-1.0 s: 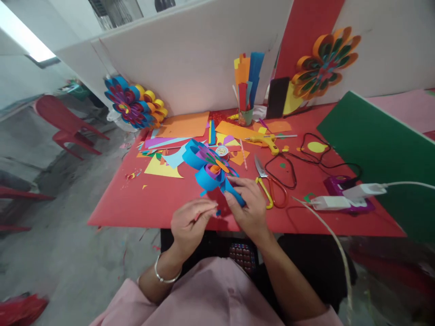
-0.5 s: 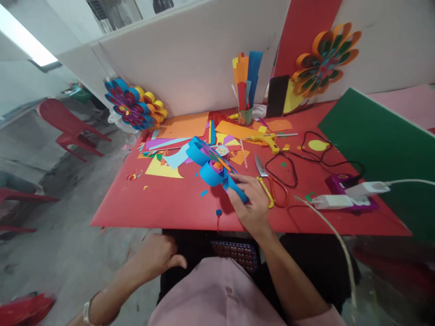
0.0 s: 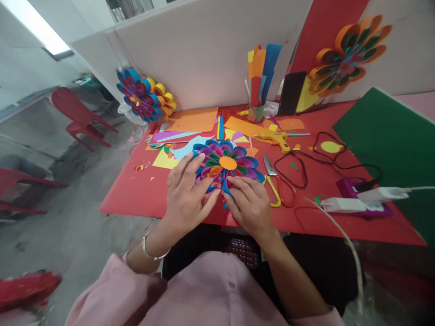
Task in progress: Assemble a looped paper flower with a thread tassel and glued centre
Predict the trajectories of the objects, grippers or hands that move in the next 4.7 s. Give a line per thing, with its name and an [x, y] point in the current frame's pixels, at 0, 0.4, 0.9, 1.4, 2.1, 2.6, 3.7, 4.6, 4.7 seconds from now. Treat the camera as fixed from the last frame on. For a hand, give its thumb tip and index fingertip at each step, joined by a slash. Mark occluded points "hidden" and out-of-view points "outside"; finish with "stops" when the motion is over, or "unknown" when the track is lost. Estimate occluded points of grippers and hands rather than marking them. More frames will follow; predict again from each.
blue looped paper flower with orange centre: [226, 167] [228, 168] [225, 168] [227, 169] [230, 169] [234, 166] [218, 171] stops
left hand: [215, 189]/[216, 179] [219, 184]/[218, 186] [213, 170]/[211, 179] [217, 170]/[215, 181] [220, 172]/[220, 183] [222, 176]/[221, 186] [214, 168]/[210, 163] [213, 168]/[213, 174] [212, 168]/[214, 174]
right hand: [226, 194]/[226, 191] [227, 193]/[227, 190] [235, 206]/[236, 212] [220, 195]/[217, 190] [229, 193]/[220, 185] [232, 189]/[226, 187] [223, 174]/[217, 172] [227, 180]/[221, 183] [226, 180]/[220, 183]

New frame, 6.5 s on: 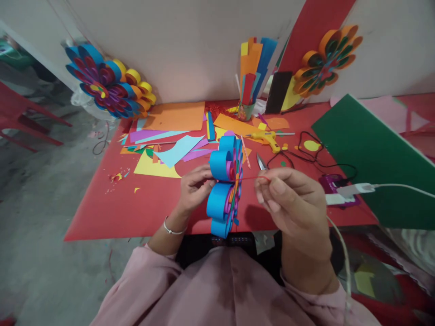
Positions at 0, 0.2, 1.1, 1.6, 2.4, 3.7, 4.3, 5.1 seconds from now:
blue looped paper flower with orange centre: [226, 184] [241, 198] [268, 250] [213, 181] [212, 191] [210, 186] [210, 183] [211, 182]
thin red thread: [249, 178] [249, 169] [256, 183] [215, 166] [229, 218] [219, 203] [219, 199] [220, 197]
left hand: [218, 180]/[222, 178] [225, 183]/[230, 175] [248, 268]/[221, 184] [203, 192]/[213, 178] [212, 220]/[220, 209] [217, 204]/[217, 196] [217, 200]/[216, 200] [217, 197]/[218, 200]
right hand: [272, 180]/[260, 181] [266, 156]/[255, 172] unknown

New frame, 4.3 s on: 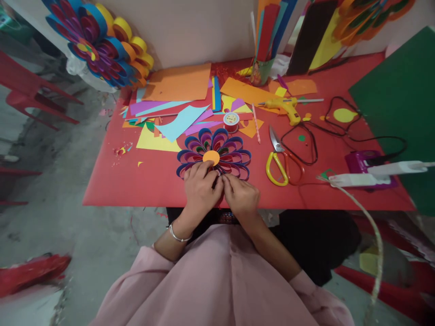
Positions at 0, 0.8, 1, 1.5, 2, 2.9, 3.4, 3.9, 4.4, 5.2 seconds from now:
left hand: [219, 177]/[219, 177] [220, 174]/[220, 177] [219, 173]/[220, 177] [219, 173]/[220, 177] [220, 173]/[220, 177] [220, 173]/[221, 178] [219, 173]/[220, 177] [219, 174]/[220, 177] [215, 172]/[218, 178] [206, 166]/[210, 170]

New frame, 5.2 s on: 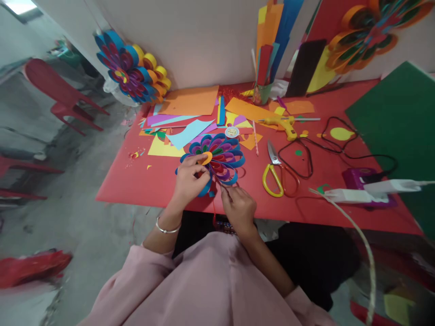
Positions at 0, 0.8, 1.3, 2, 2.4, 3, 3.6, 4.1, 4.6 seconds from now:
blue looped paper flower with orange centre: [212, 161] [201, 157] [203, 163] [207, 169] [208, 170] [219, 172] [220, 177] stops
thin red thread: [219, 183] [213, 179] [226, 195] hidden hidden hidden [239, 193] [239, 197] [237, 188]
left hand: [206, 171]/[209, 175] [190, 165]/[188, 168] unknown
right hand: [225, 187]/[222, 187] [226, 191]/[222, 188] [230, 198]/[231, 206] [234, 182]/[237, 191] [240, 183]/[242, 190] [255, 191]/[256, 197] [267, 204]/[258, 208] [271, 208]/[264, 217] [277, 174]/[272, 187]

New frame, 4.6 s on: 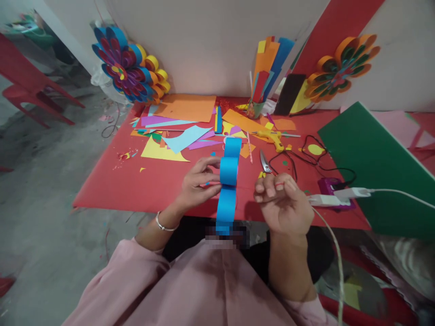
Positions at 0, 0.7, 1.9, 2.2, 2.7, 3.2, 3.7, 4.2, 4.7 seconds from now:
blue looped paper flower with orange centre: [228, 186] [227, 185] [217, 173] [223, 163] [216, 161] stops
yellow hot glue gun: [273, 137] [273, 137] [273, 137] [273, 135] [284, 126] [277, 140] [265, 164] stops
thin red thread: [247, 193] [236, 183] [242, 164] hidden hidden hidden hidden hidden hidden
left hand: [224, 186]/[227, 183] [222, 183]/[224, 182] [215, 171]/[218, 164] [218, 162]/[223, 158] [213, 160]/[217, 157] [214, 161]/[216, 160] [212, 160]/[215, 160] [213, 163]/[216, 161] [214, 164]/[216, 161]
right hand: [284, 181]/[278, 192] [236, 184]/[236, 180] [254, 160]/[250, 163] [278, 142]/[283, 137] [282, 138]/[285, 136] unknown

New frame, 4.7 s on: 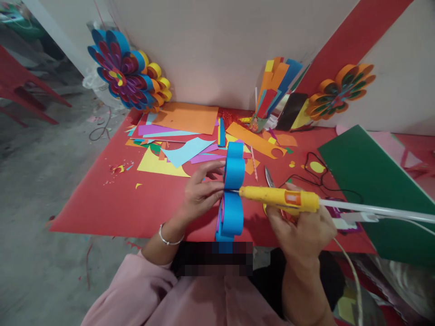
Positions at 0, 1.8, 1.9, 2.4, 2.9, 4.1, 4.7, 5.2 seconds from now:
blue looped paper flower with orange centre: [232, 190] [230, 197] [231, 198] [234, 208] [237, 208] hidden [228, 219] [226, 225]
yellow hot glue gun: [285, 199] [273, 150] [277, 153] [277, 153] [277, 153] [277, 153] [277, 153] hidden
thin red thread: hidden hidden hidden hidden hidden [242, 209] [272, 205] [265, 193]
left hand: [226, 191]/[230, 188] [224, 196]/[226, 193] [225, 197]/[226, 196] [228, 207]/[231, 204] [230, 207]/[233, 204] unknown
right hand: [273, 199]/[286, 187] [281, 150]/[282, 154] [268, 172]/[270, 163] [241, 204]/[242, 204] [244, 202]/[239, 207] [256, 212]/[253, 210] [287, 194]/[280, 187] [287, 167]/[275, 160]

